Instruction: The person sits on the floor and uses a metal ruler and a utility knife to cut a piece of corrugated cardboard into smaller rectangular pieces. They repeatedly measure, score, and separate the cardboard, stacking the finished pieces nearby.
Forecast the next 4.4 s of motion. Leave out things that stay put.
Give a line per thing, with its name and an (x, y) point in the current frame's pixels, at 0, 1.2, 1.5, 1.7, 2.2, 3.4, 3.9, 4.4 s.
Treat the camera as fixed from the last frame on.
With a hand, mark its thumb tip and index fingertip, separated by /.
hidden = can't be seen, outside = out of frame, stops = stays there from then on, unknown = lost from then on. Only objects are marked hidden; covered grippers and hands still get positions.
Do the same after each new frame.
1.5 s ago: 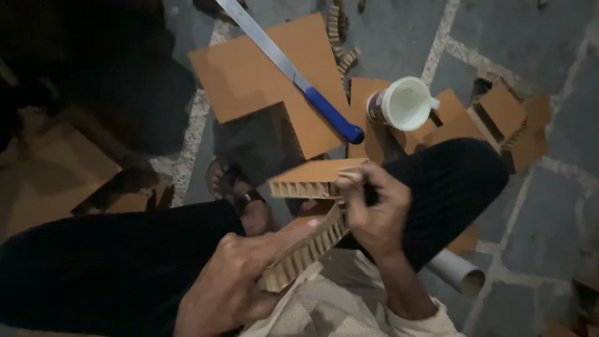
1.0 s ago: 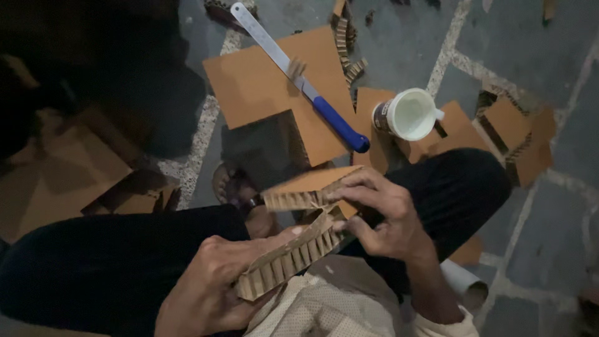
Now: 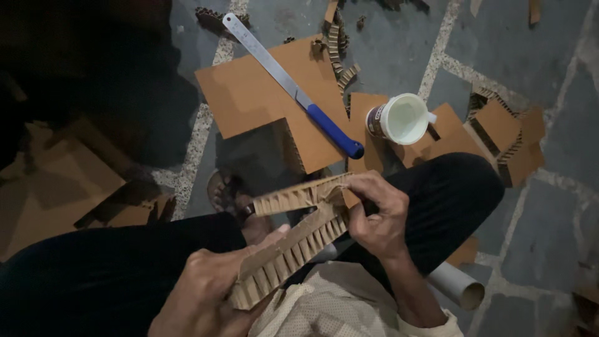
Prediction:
folded honeycomb cardboard piece: (301, 227) (303, 220) (295, 237) (306, 206) (296, 178) (293, 190) (289, 192) (292, 182)
torn cardboard strip: (342, 195) (440, 65) (354, 90) hidden hidden hidden hidden hidden
torn honeycomb cardboard strip: hidden hidden hidden hidden hidden (321, 212) (362, 161) (387, 198)
left hand: (274, 280)/(284, 231) (261, 288)/(284, 235) (285, 281)/(287, 253) (295, 229)/(277, 193) (293, 225)/(274, 220) (317, 255)/(316, 233) (319, 257)/(314, 240) (285, 248)/(271, 187)
right hand: (350, 192)/(343, 179) (392, 83)/(416, 61) (310, 265)/(298, 200) (322, 224)/(325, 188) (333, 196)/(358, 151) (331, 217)/(332, 188) (349, 176)/(345, 172) (405, 192)/(398, 152)

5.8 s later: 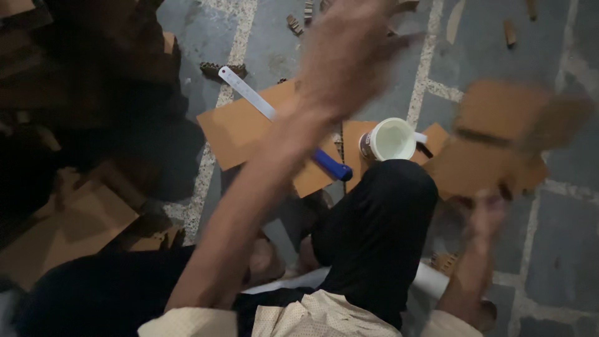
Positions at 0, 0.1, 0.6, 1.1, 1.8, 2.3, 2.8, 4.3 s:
folded honeycomb cardboard piece: (501, 136) (455, 144) stops
blue utility knife: (328, 163) (328, 163) (328, 163) (328, 163) (328, 163) (319, 151) (323, 195) (302, 153)
small cardboard scrap: (294, 159) (294, 159) (294, 159) (281, 129) hidden hidden hidden hidden
left hand: (380, 42)/outside (321, 74)/(289, 9) (263, 147)/(235, 100) (261, 150)/(236, 102) (264, 154)/(236, 103) (262, 153)/(240, 102) (264, 156)/(249, 104) (260, 162)/(241, 108)
right hand: (487, 193)/(492, 193) (462, 202)/(469, 205) (321, 182)/(334, 156) (300, 158)/(327, 121) (309, 110)/(325, 65) (308, 134)/(309, 124) (305, 182)/(310, 165) (281, 132)/(281, 120)

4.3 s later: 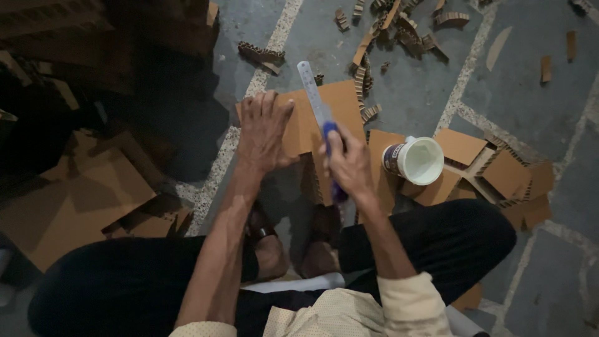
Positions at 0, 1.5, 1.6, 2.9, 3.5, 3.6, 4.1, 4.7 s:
metal ruler: (322, 117) (318, 116) (318, 116) (317, 138) (311, 149) stops
blue utility knife: (334, 154) (313, 130) (315, 142) (334, 211) (347, 222) stops
left hand: (295, 159)/(290, 103) (292, 160)/(287, 106) (291, 160)/(287, 106) (313, 173)/(295, 98) stops
right hand: (331, 137)/(330, 122) (312, 130)/(306, 117) (315, 137)/(307, 136) (335, 215)/(336, 189) (330, 216)/(334, 201) stops

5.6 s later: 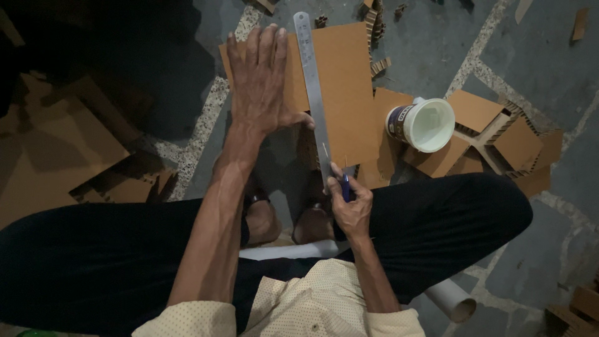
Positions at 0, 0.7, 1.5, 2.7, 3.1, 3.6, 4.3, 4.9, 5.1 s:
blue utility knife: (346, 187) (346, 187) (347, 186) (347, 129) (331, 70) (330, 63) (327, 56) (345, 174) (349, 193)
left hand: (316, 133)/(278, 35) (315, 133)/(287, 35) (312, 131)/(305, 45) (306, 104)/(302, 42) (306, 100)/(304, 40) (307, 112)/(306, 40) (305, 105)/(304, 42) (310, 128)/(301, 41) (311, 132)/(301, 42)
right hand: (329, 182)/(333, 165) (327, 181)/(331, 166) (329, 181)/(332, 166) (343, 139)/(351, 112) (330, 77)/(332, 52) (331, 70)/(331, 44) (324, 60)/(325, 36) (344, 185)/(346, 164) (347, 204)/(348, 183)

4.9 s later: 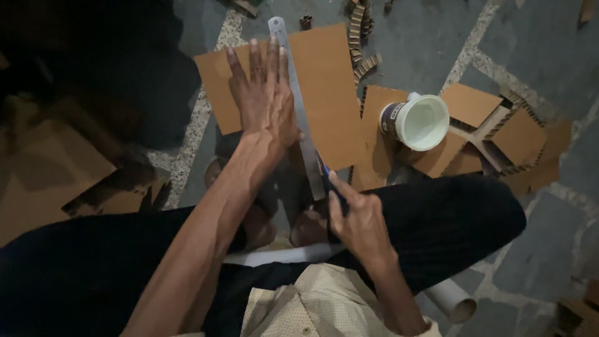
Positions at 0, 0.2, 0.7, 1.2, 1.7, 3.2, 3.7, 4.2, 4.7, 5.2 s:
metal ruler: (299, 109) (297, 115) (304, 122) (314, 119) (299, 96) stops
blue utility knife: (331, 184) (337, 203) (364, 225) (362, 183) (386, 173) (304, 60) (305, 64) (318, 128) (331, 189) (324, 205)
left hand: (297, 137)/(280, 50) (298, 140)/(280, 51) (299, 133)/(284, 50) (304, 141)/(273, 46) (281, 129)/(268, 46) (280, 127)/(267, 44) (275, 122)/(266, 42) (275, 123)/(262, 40) stops
right hand: (331, 196)/(332, 174) (336, 214)/(336, 192) (355, 228)/(360, 211) (336, 182)/(344, 185) (367, 172)/(377, 158) (308, 66)/(303, 42) (310, 67)/(301, 45) (318, 133)/(312, 108) (331, 196)/(325, 170) (317, 199)/(319, 176)

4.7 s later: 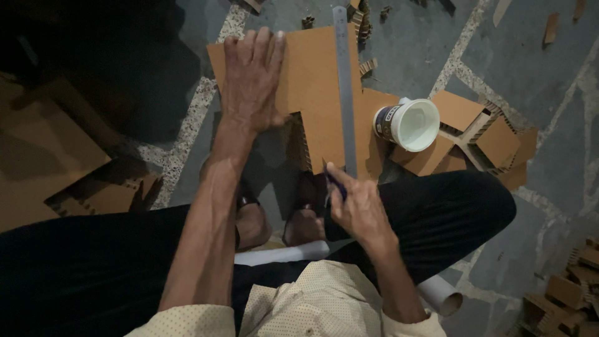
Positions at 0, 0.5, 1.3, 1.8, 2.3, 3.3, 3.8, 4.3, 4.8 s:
metal ruler: (345, 95) (345, 95) (345, 95) (345, 95) (345, 95) (369, 92) (370, 94) (360, 79) (360, 79)
blue utility knife: (336, 183) (329, 198) (306, 78) (304, 74) (305, 91) (363, 160) (363, 173) (366, 159) (320, 83)
L-shaped cardboard sheet: (298, 89) (298, 89) (298, 89) (298, 89) (298, 89) (309, 82) (303, 88) (294, 91) (294, 91)
left hand: (282, 118)/(276, 33) (283, 116)/(275, 33) (278, 120)/(270, 33) (276, 119)/(266, 28) (279, 116)/(265, 25) (292, 126)/(283, 25) (319, 165)/(259, 100) (280, 174)/(294, 115) (296, 190)/(294, 113)
right hand: (335, 189)/(330, 165) (321, 193)/(324, 171) (304, 80)/(306, 52) (305, 77)/(303, 52) (308, 97)/(304, 76) (349, 159)/(360, 162) (346, 163)/(349, 155) (356, 162)/(363, 143) (320, 84)/(326, 61)

